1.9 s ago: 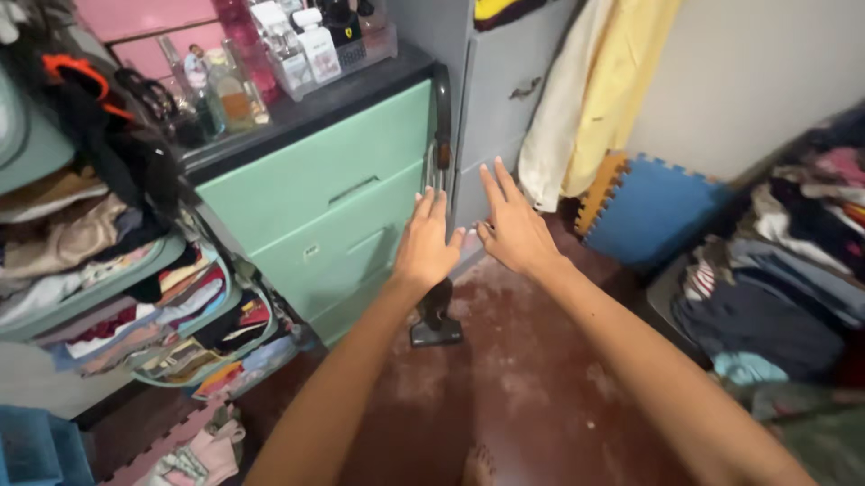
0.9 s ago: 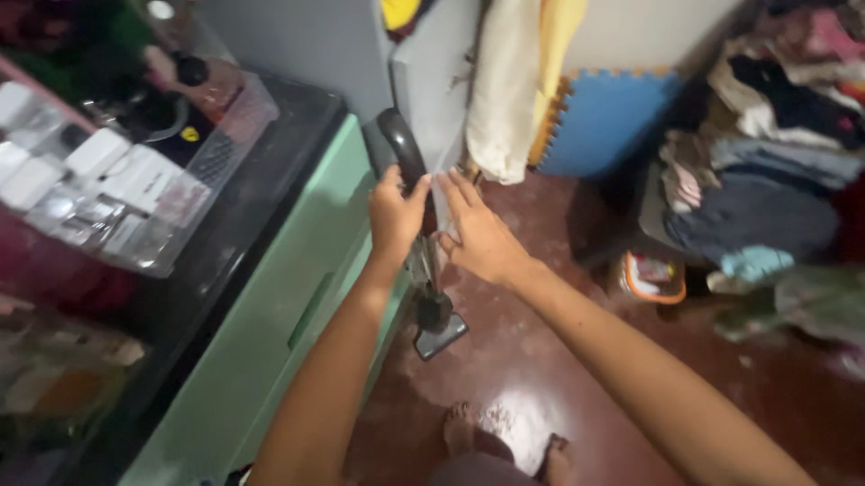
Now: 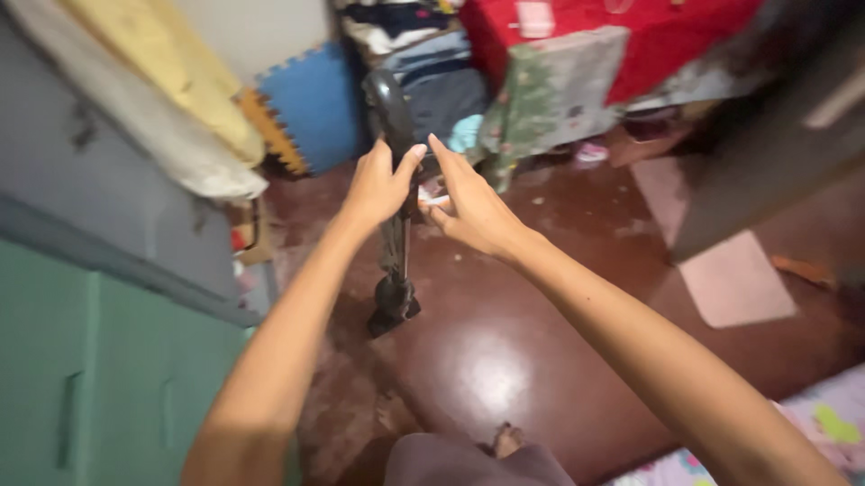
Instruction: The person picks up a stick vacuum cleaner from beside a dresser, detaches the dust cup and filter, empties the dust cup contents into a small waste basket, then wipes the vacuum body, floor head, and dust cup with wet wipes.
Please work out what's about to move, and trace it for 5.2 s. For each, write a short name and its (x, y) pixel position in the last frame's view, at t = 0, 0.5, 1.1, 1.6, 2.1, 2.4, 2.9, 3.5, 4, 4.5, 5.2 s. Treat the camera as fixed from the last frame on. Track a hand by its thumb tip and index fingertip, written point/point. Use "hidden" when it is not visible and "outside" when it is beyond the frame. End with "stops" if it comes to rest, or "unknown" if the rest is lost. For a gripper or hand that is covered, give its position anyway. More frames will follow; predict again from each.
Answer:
black stick vacuum body with handle and cord: (396, 216) (541, 177) (616, 106) (621, 51) (601, 51) (600, 69) (578, 94) (561, 152) (564, 141) (569, 150) (581, 152)
dust cup with floor head: (393, 311) (518, 271) (584, 200) (614, 142) (596, 136) (587, 150) (566, 193) (556, 218) (553, 212) (559, 218) (569, 212)
left hand: (420, 148)/(407, 144) (576, 115)/(558, 119) (663, 23)/(644, 17) outside outside (608, 25)/(579, 1) (568, 136)/(565, 136) (561, 179)/(548, 165) (564, 151)/(556, 139) (584, 153)/(566, 146) (576, 147)/(573, 137)
right hand: (430, 212)/(435, 138) (537, 185)/(556, 138) (606, 96)/(622, 86) (595, 52)/(605, 24) (580, 42)/(591, 11) (576, 78)/(584, 68) (575, 135)/(577, 131) (560, 183)/(562, 178) (568, 159)/(570, 145) (570, 162)/(567, 148) (574, 153)/(573, 138)

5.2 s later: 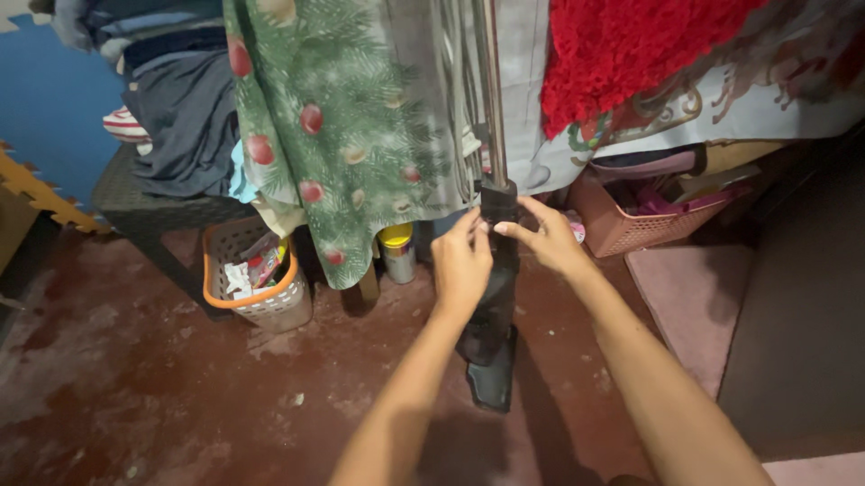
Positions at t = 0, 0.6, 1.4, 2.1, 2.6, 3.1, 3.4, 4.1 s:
black stick vacuum body with handle and cord: (497, 223) (505, 228) (504, 256) (499, 271) (500, 270) (498, 272) (491, 265) (426, 257)
dust cup with floor head: (489, 344) (489, 359) (476, 397) (473, 414) (477, 413) (471, 397) (472, 394) (440, 375)
left hand: (482, 211)/(479, 192) (488, 248)/(477, 251) (500, 349)/(450, 295) (489, 354)/(482, 350) (485, 354)/(475, 362) (501, 340)/(470, 283) (487, 332)/(470, 291) (438, 329)/(401, 293)
right hand: (495, 227)/(498, 199) (508, 232)/(513, 213) (485, 224)/(525, 222) (496, 246)/(505, 230) (491, 245)/(499, 226) (491, 247)/(508, 221) (486, 247)/(496, 230) (426, 258)/(429, 231)

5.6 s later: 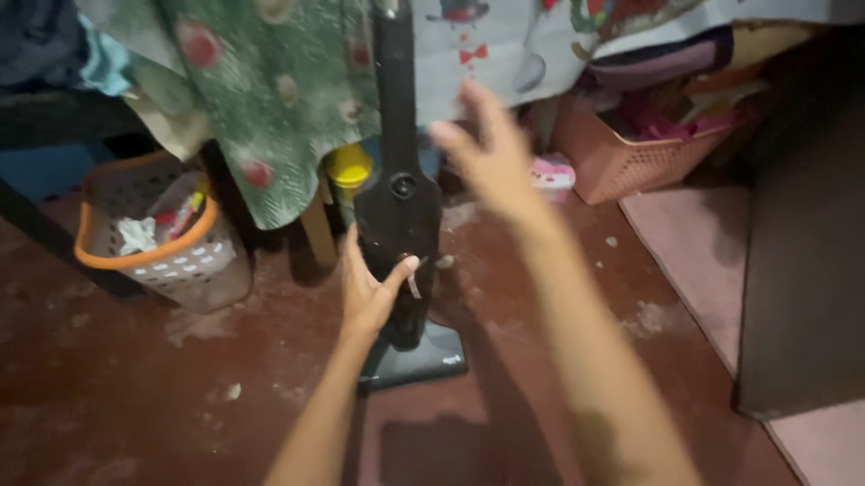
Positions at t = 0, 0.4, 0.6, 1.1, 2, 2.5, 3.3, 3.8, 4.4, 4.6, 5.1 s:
black stick vacuum body with handle and cord: (400, 169) (394, 174) (403, 182) (439, 190) (515, 251) (529, 309) (517, 369) (501, 337) (500, 353) (486, 350) (517, 370)
dust cup with floor head: (408, 331) (421, 332) (426, 334) (428, 332) (364, 371) (349, 403) (352, 403) (365, 413) (382, 416) (387, 410) (394, 420)
cone filter with black rim: hidden hidden hidden hidden (356, 332) (347, 360) (341, 369) (354, 381) (378, 377) (389, 372) (392, 362)
left hand: (417, 256)/(353, 215) (426, 272)/(357, 230) (435, 270)/(372, 217) (455, 313)/(362, 229) (387, 363)/(322, 302) (369, 392)/(300, 326) (365, 406)/(297, 335) (375, 422)/(316, 343) (399, 420)/(344, 335) (400, 417)/(359, 327) (420, 398)/(368, 320)
right hand: (433, 120)/(461, 72) (387, 147)/(385, 148) (397, 134)/(391, 131) (448, 135)/(438, 135) (517, 196)/(528, 200) (567, 257)/(560, 257) (543, 335)/(546, 341) (524, 306)/(524, 315) (518, 330)/(509, 334) (488, 341)/(488, 355) (411, 373)/(401, 358)

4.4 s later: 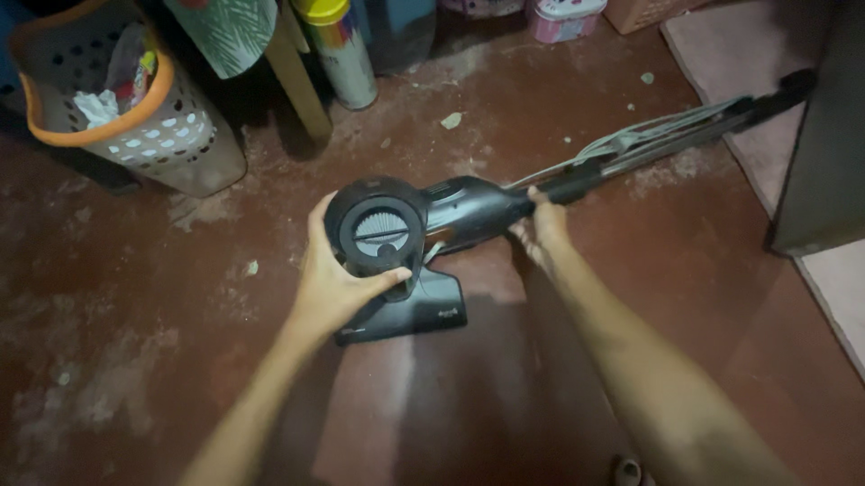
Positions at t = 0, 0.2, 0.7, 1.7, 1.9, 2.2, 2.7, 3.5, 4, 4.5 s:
black stick vacuum body with handle and cord: (514, 205) (498, 202) (466, 216) stops
dust cup with floor head: (389, 270) (393, 265) (399, 275) (407, 269) (396, 263) (400, 268) (402, 272) (381, 254) (363, 250) (296, 247)
cone filter with black rim: (380, 232) (391, 226) (394, 216) (395, 228) (390, 223) (396, 229) (392, 233) (382, 186) (372, 176) (334, 188)
left hand: (407, 273)/(337, 191) (409, 270)/(352, 181) (427, 250)/(362, 173) (428, 273)/(360, 184) (421, 269)/(348, 179) (437, 276)/(352, 190) (428, 292)/(358, 195) (408, 262)/(321, 181) (397, 273)/(310, 193) (366, 243)/(248, 198)
right hand: (533, 183)/(522, 190) (500, 198)/(501, 214) (417, 227)/(404, 213) (422, 227)/(419, 224) (419, 205)/(409, 194) (414, 239)/(395, 222) (405, 239)/(386, 236) (384, 169)/(371, 158) (391, 162)/(380, 148) (347, 179)/(338, 165)

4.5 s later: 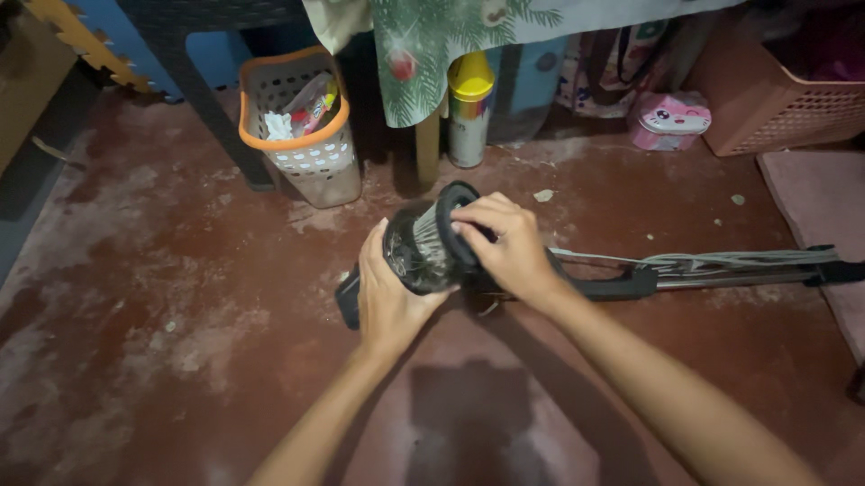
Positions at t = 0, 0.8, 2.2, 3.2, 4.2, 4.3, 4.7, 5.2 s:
dust cup with floor head: (408, 270) (429, 294) (415, 300) stops
cone filter with black rim: (447, 231) (428, 240) (415, 248) (385, 174) (317, 182) (314, 163) (349, 183) (322, 170)
small waste basket with orange rim: (300, 127) (300, 127) (312, 215) (311, 231) (314, 243) (314, 243) (321, 237) (325, 236)
left hand: (456, 283)/(379, 222) (463, 286)/(391, 237) (323, 293)/(335, 271) (370, 294)/(288, 236) (284, 222)/(280, 207) (285, 224)/(275, 205) (354, 277)/(270, 226) (354, 270)/(271, 227)
right hand: (460, 227)/(456, 214) (423, 247)/(421, 236) (411, 254)/(407, 245) (389, 166)/(389, 159) (330, 172)/(325, 164) (329, 153)/(326, 144) (365, 177)/(358, 175) (340, 165)/(333, 150)

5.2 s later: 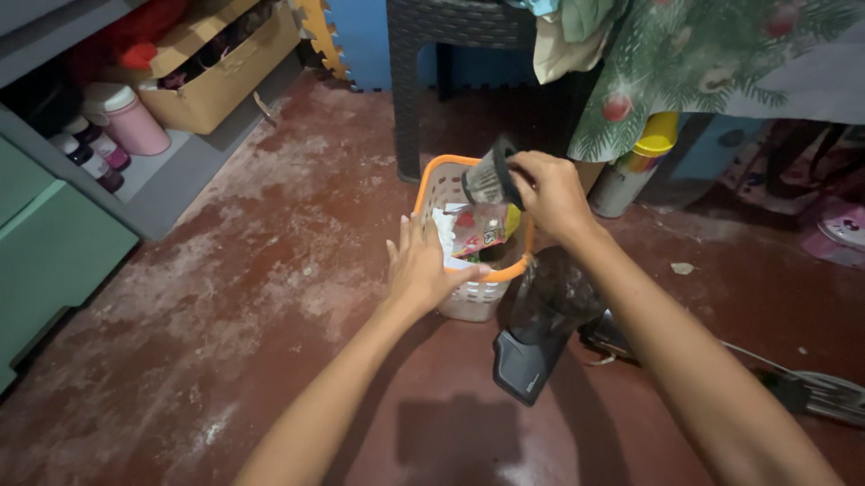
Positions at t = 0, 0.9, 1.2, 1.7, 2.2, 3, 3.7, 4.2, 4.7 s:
cone filter with black rim: (492, 177) (511, 190) (512, 199) (508, 197) (486, 206) (471, 243) (458, 221) (471, 232) (464, 209)
left hand: (488, 276)/(425, 214) (458, 224)/(448, 219) (455, 241)/(433, 187) (447, 251)/(431, 212) (494, 262)/(485, 158) (498, 279)/(443, 202) (485, 223)/(425, 194) (502, 257)/(443, 193) (499, 215)/(429, 181)
right hand: (510, 177)/(508, 162) (524, 186)/(524, 177) (533, 205)/(531, 197) (534, 225)/(518, 201) (502, 226)/(494, 209) (588, 197)/(590, 178) (608, 298)/(618, 256) (620, 250)/(630, 222) (492, 251)/(515, 232)

